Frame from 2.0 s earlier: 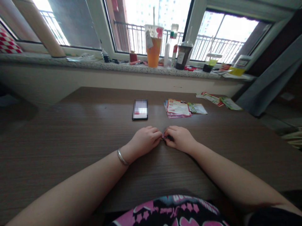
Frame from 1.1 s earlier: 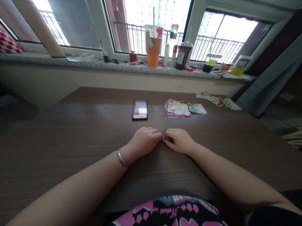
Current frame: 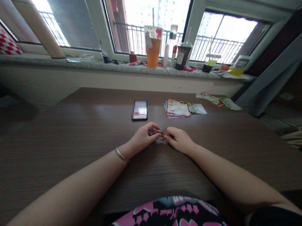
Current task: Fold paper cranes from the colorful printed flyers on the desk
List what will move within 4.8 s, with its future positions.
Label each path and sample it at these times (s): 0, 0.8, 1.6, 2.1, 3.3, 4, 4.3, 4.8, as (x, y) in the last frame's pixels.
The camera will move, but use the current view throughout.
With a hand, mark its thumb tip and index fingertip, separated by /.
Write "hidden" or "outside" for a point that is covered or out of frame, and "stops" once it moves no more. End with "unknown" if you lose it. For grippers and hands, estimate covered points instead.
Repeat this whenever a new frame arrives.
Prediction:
colorful folded paper crane: (159, 132) (158, 130) (160, 132) (161, 130) (163, 138) (162, 141) stops
left hand: (160, 135)/(159, 130) (162, 135)/(162, 135) (162, 135)/(162, 139) (163, 135)/(161, 142) (165, 138)/(163, 142) (164, 139)/(162, 143) stops
right hand: (164, 137)/(169, 140) (164, 134)/(169, 138) (162, 138)/(165, 143) (162, 136)/(163, 142) (166, 134)/(167, 134) (165, 136)/(163, 131) (165, 136)/(163, 133) (164, 139)/(166, 137)

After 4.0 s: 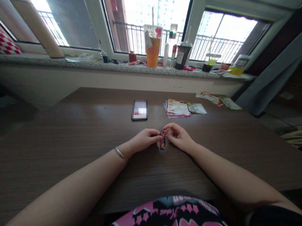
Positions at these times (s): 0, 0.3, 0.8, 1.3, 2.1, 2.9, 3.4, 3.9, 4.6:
colorful folded paper crane: (162, 141) (162, 141) (161, 142) (162, 141) (163, 141) (163, 139) (162, 135) (162, 136) (159, 133)
left hand: (164, 139)/(162, 143) (164, 139)/(163, 143) (164, 139)/(161, 144) (165, 140)/(161, 144) (165, 140)/(161, 143) (164, 138)/(161, 142) (164, 135)/(162, 136) (163, 135)/(162, 137) (162, 129)/(156, 130)
right hand: (165, 136)/(163, 131) (165, 136)/(163, 132) (164, 139)/(166, 137) (166, 139)/(167, 137) (167, 139)/(165, 139) (163, 137)/(164, 136) (164, 132)/(166, 132) (164, 134)/(164, 132) (161, 137)/(161, 130)

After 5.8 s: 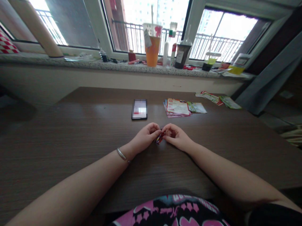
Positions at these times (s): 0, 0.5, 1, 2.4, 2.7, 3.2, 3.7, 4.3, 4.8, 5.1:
colorful folded paper crane: (160, 137) (160, 140) (162, 136) (162, 136) (162, 136) (160, 134) (159, 131) stops
left hand: (165, 131)/(159, 132) (166, 134)/(161, 134) (165, 134)/(161, 132) (166, 137)/(165, 137) (166, 137)/(165, 136) (165, 135)/(162, 136) stops

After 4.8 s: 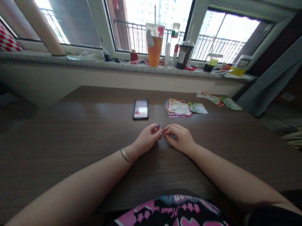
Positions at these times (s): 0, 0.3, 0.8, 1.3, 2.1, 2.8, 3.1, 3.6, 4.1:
colorful folded paper crane: (159, 131) (160, 131) (161, 131) (163, 129) (164, 134) (165, 133) (166, 131) (164, 129) (163, 129)
right hand: (166, 135)/(166, 137) (165, 136)/(165, 135) (163, 136)/(165, 136) (165, 133)/(167, 134) (166, 128)/(168, 131) (166, 129)/(169, 130) (168, 129)/(171, 129) (167, 134)/(167, 134) (166, 134)/(167, 134)

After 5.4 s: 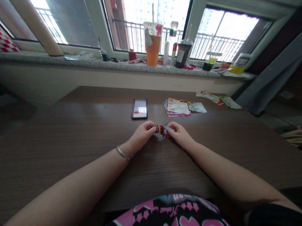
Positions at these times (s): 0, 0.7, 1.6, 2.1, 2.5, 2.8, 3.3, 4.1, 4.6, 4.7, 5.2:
left hand: (159, 128)/(156, 130) (160, 127)/(158, 129) (162, 128)/(159, 130) (160, 127)/(158, 129) (160, 127)/(158, 129) (159, 126)/(158, 128) (161, 128)/(158, 130) (159, 126)/(161, 127) (159, 124)/(161, 126) (159, 124)/(161, 126) (157, 123)/(160, 124)
right hand: (165, 130)/(167, 130) (163, 132)/(165, 131) (164, 128)/(167, 131) (166, 126)/(169, 131) (167, 126)/(170, 129) (167, 126)/(170, 129) (165, 127)/(167, 130) (167, 126)/(166, 126) (167, 125)/(165, 124) stops

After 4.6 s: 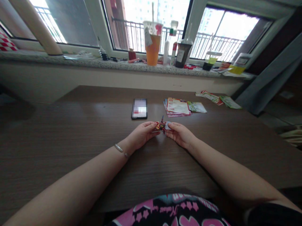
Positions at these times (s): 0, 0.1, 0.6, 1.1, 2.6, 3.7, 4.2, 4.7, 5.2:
colorful folded paper crane: (162, 126) (162, 126) (163, 125) (162, 123) (158, 121) (161, 131) (170, 114) (159, 106) (153, 105)
left hand: (159, 124)/(161, 126) (159, 124)/(161, 126) (157, 123)/(160, 124) (156, 121)/(159, 122) (154, 121)/(152, 117) (160, 128)/(161, 129) (158, 131)/(157, 126) (156, 135)/(157, 132) (157, 135)/(157, 132)
right hand: (167, 124)/(165, 124) (167, 124)/(165, 124) (167, 123)/(165, 122) (169, 121)/(165, 123) (163, 129)/(165, 133) (163, 132)/(164, 131) (174, 115)/(174, 115) (160, 105)/(161, 106) (155, 104)/(156, 103)

